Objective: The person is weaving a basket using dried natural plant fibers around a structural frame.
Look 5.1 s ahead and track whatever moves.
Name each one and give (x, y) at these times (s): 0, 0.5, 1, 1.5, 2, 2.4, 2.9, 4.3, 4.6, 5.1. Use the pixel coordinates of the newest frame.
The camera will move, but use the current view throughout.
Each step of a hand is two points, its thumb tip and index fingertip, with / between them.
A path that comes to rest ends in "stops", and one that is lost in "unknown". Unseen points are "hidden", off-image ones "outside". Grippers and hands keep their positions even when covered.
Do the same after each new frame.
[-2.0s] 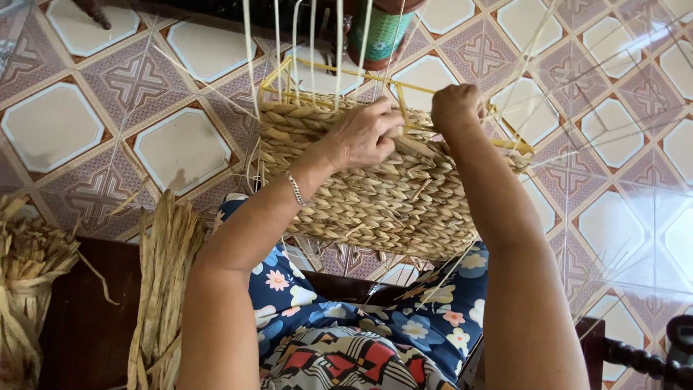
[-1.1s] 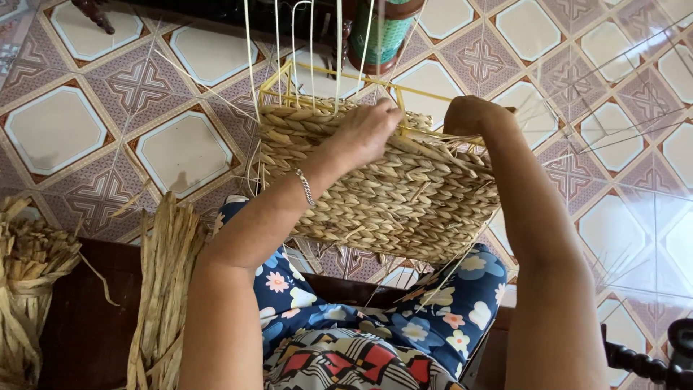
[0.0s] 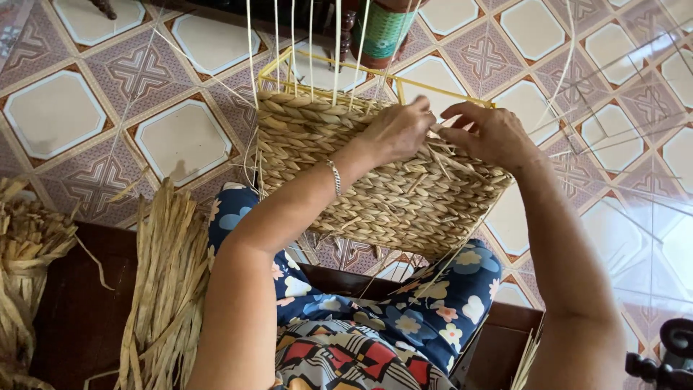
pale dried weaving strand: (439, 160) (425, 148) (408, 152) (394, 169) (372, 173) (467, 158) (472, 155) (447, 193) (435, 211) (435, 216)
left hand: (424, 133)/(421, 127) (389, 123)/(396, 116) (398, 122)/(408, 121) (413, 132)/(410, 130) (410, 127)/(407, 122) (410, 118)/(405, 119) (409, 131)/(409, 116) (412, 146)/(417, 142) (418, 134)/(423, 123) (428, 140)/(426, 133)
right hand: (441, 135)/(449, 121) (437, 128)/(428, 124) (414, 187)/(413, 182) (387, 210)/(373, 183) (361, 230)/(346, 203) (503, 199)/(492, 178) (506, 163)/(513, 168) (454, 142)/(452, 147) (458, 135)/(451, 140) (463, 139)/(456, 141)

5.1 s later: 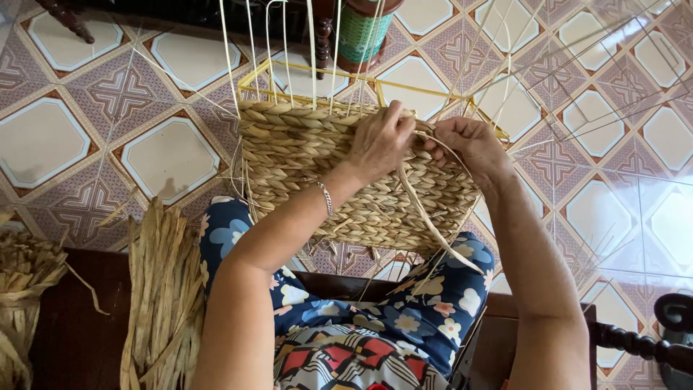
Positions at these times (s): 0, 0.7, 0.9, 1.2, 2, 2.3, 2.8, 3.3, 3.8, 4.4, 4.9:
pale dried weaving strand: (420, 208) (411, 208) (409, 206) (407, 203) (480, 154) (530, 142) (471, 152) (470, 156) (459, 169) (447, 165) (450, 148)
left hand: (407, 133)/(404, 127) (395, 122)/(387, 121) (399, 113)/(396, 104) (397, 115)/(392, 94) (403, 116)/(409, 104) (407, 148)/(415, 135) (413, 126)/(415, 115) (430, 142)/(428, 129) (418, 133)/(427, 122) (405, 115)/(406, 111) (411, 123)/(416, 128)
right hand: (440, 130)/(434, 133) (414, 130)/(432, 132) (413, 141)/(423, 143) (402, 144)/(425, 134) (434, 134)/(454, 140) (445, 122)/(453, 130) (453, 131)/(451, 145) (448, 127)/(444, 139) (451, 135)/(454, 137) (433, 140)/(446, 137) (441, 150)/(449, 150)

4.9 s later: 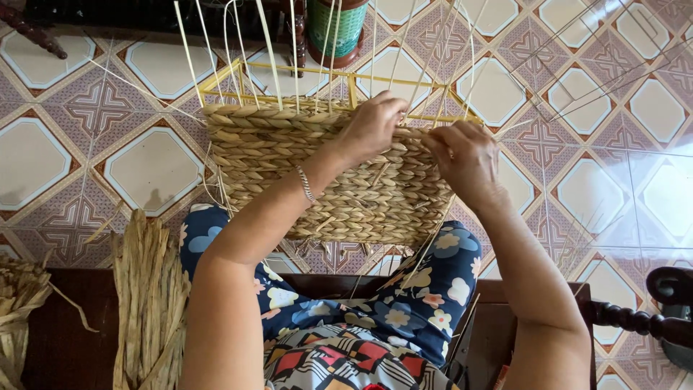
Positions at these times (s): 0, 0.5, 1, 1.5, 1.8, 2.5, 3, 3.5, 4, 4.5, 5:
woven basket on yellow wire frame: (338, 165) (339, 164) (339, 164) (334, 162) (340, 159) (327, 165) (316, 163) (330, 167) (342, 161) (363, 156) (333, 171)
pale dried weaving strand: (433, 138) (446, 176) (431, 171) (412, 142) (415, 134) (405, 151) (409, 148) (409, 148) (409, 148) (409, 148) hidden
long brown dried fiber strip: hidden hidden hidden hidden hidden hidden hidden hidden (172, 267) (276, 220) (375, 203)
left hand: (394, 116)/(400, 120) (417, 144)/(408, 129) (404, 130)/(400, 123) (391, 97)/(405, 79) (405, 95)/(402, 76) (392, 110)/(382, 113) (385, 121)/(380, 96) (164, 200)/(168, 193) (165, 223)/(166, 218) (333, 179)/(327, 176) (408, 184)/(410, 170)
right hand: (425, 141)/(434, 140) (431, 126)/(443, 130) (416, 122)/(433, 125) (420, 133)/(436, 139) (430, 125)/(444, 130) (426, 135)/(438, 144) (420, 133)/(427, 139) (424, 125)/(437, 134) (442, 135)/(449, 144) (470, 145)/(478, 154) (439, 179)/(427, 174)

